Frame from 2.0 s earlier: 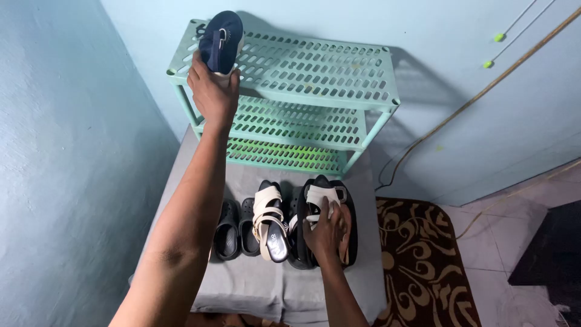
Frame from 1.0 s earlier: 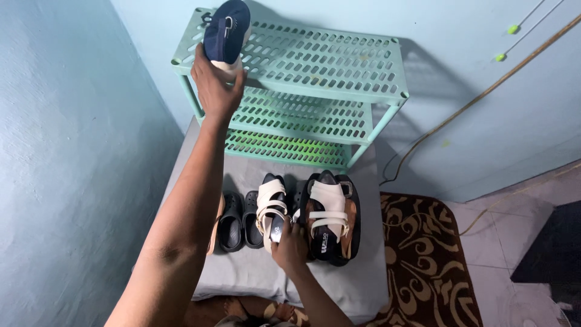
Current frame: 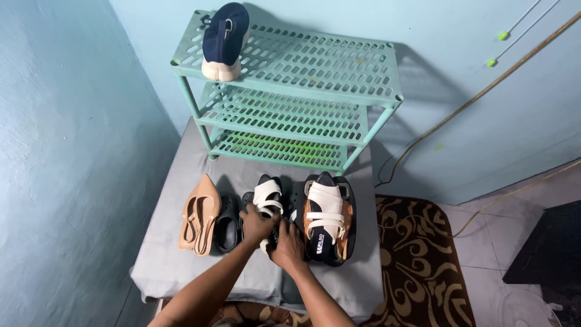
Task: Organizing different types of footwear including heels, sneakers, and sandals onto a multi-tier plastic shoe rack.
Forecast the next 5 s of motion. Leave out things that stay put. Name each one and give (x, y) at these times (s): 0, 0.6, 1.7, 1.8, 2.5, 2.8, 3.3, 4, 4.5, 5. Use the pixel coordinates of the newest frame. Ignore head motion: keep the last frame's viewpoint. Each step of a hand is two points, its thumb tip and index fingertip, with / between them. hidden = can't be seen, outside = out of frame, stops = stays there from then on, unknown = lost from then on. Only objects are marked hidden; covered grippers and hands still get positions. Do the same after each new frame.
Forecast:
navy sneaker with loose lace: (290, 215) (285, 219) (274, 208) (275, 207) (277, 182) (273, 184) (284, 107) (272, 45) (269, 44) (267, 46)
white strappy sandal with black insole: (267, 204) (265, 207) (246, 205) (248, 206) (247, 215) stops
left hand: (278, 217)/(254, 206) (266, 220)/(243, 209) (261, 229)/(225, 208) (261, 223)/(229, 204) (288, 223)/(277, 201) (284, 223)/(255, 193) (296, 174)/(258, 141) (283, 76)/(249, 44) (275, 78)/(241, 49) (272, 101)/(244, 61)
right hand: (266, 247)/(283, 216) (273, 239)/(279, 226) (275, 232)/(271, 215) (277, 230)/(271, 217) (271, 215)/(270, 211) (288, 210)/(291, 198) (311, 218)/(310, 210) stops

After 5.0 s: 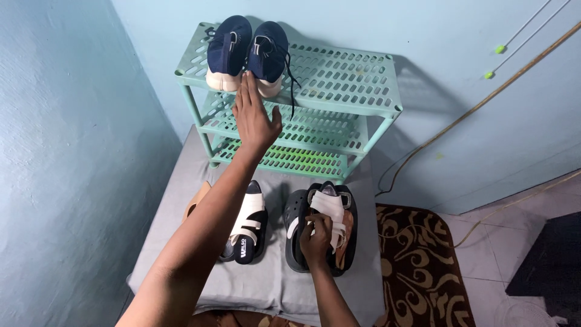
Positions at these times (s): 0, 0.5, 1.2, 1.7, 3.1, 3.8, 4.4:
white strappy sandal with black insole: (249, 223) (249, 223) (247, 222) (250, 219) (305, 127) stops
left hand: (273, 111)/(245, 73) (263, 129)/(258, 108) (259, 231)/(250, 196) (259, 228)/(246, 193) (256, 238)/(251, 221) stops
right hand: (312, 224)/(307, 219) (310, 223)/(307, 219) (309, 222)/(305, 218) (307, 223)/(305, 220) (307, 142)/(311, 134) (314, 147)/(319, 142) (318, 165)/(326, 163)

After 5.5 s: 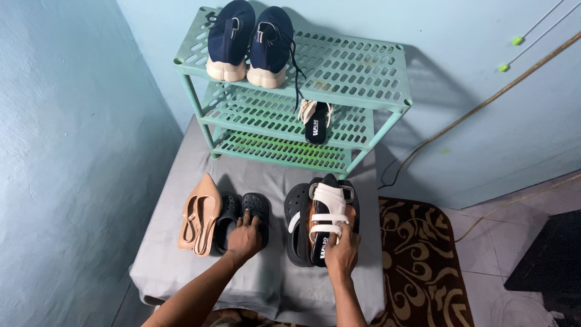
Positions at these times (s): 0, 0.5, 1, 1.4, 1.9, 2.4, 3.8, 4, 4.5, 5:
white strappy sandal with black insole: (328, 219) (325, 210) (321, 210) (317, 211) (315, 207) (346, 171) (350, 124) stops
right hand: (332, 235)/(339, 224) (313, 239)/(341, 232) (310, 248)/(344, 228) (303, 246)/(333, 232) (308, 240)/(337, 221) (325, 203)/(361, 192) (331, 145)/(349, 130) (335, 149)/(350, 133) (340, 157)/(356, 140) (299, 255)/(319, 233)

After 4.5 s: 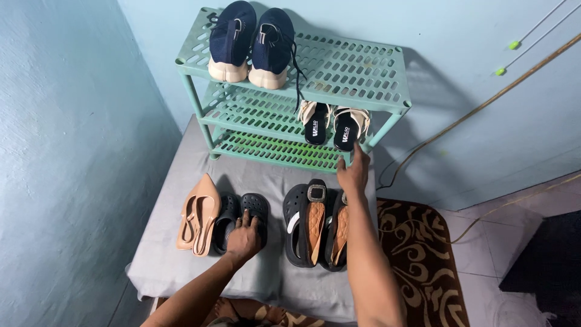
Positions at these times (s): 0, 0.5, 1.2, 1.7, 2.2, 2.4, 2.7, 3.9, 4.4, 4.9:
black flat with square buckle: (315, 222) (313, 219) (312, 217) (299, 216) (272, 166) (253, 131) (250, 114) (231, 101) stops
right hand: (341, 158)/(356, 140) (300, 255)/(320, 232) (294, 253)/(316, 233) (288, 253)/(304, 237) (263, 206)/(279, 188) (247, 171)/(261, 154) (244, 147)/(256, 134) (234, 135)/(238, 126) (252, 155)/(257, 148) (336, 213)/(366, 212)

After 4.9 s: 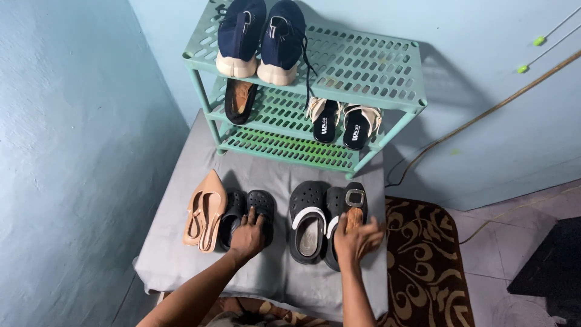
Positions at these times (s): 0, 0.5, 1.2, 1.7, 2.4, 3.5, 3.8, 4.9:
black flat with square buckle: (353, 221) (352, 223) (335, 221) (306, 173) (279, 106) (272, 107) stops
right hand: (343, 217)/(374, 217) (332, 255)/(353, 231) (322, 255)/(339, 234) (296, 211)/(311, 192) (260, 130)/(283, 104) (279, 148)/(291, 126) (321, 198)/(326, 191) (292, 257)/(311, 240)

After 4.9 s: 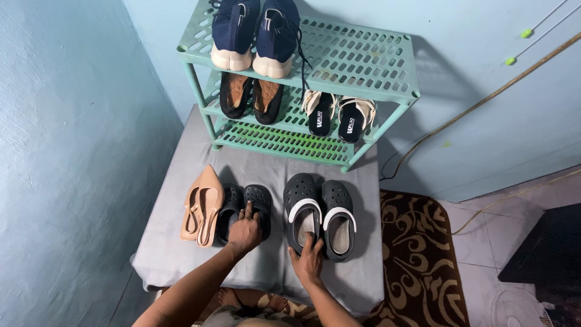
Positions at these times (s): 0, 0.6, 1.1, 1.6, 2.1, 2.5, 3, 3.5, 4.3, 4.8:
black clog with white strap: (302, 212) (299, 199) (308, 159) (313, 146) (312, 147) stops
black clog with white strap: (339, 220) (339, 220) (339, 220) (339, 220) (339, 220) (339, 220) (339, 220) (331, 208) (326, 183) (321, 171)
right hand: (290, 248)/(308, 231) (286, 237)/(306, 232) (295, 189)/(313, 182) (308, 157)/(318, 152) (312, 159)/(317, 155) (311, 165)/(320, 149) (336, 229)/(368, 223) (318, 245)/(355, 238) (318, 219)/(354, 214) (313, 203)/(348, 197)

